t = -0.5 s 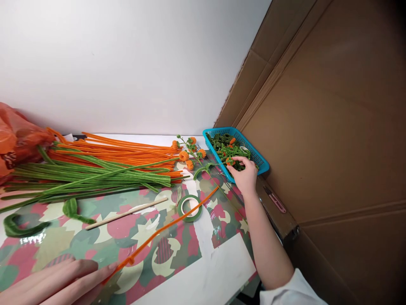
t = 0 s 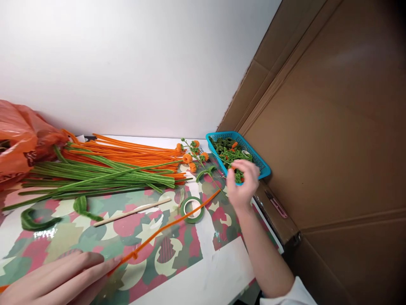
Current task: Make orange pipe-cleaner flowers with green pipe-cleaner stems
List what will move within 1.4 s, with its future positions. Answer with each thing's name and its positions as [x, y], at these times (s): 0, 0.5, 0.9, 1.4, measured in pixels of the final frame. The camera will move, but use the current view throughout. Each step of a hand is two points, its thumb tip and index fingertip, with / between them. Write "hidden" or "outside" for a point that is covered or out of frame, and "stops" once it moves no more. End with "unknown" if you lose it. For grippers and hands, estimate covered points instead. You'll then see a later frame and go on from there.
small green stem piece: [231, 166] [205, 161] hidden hidden
right hand: [232, 169]/[229, 165] [205, 165]/[204, 164] [218, 150]/[215, 154] [228, 146]/[230, 146]

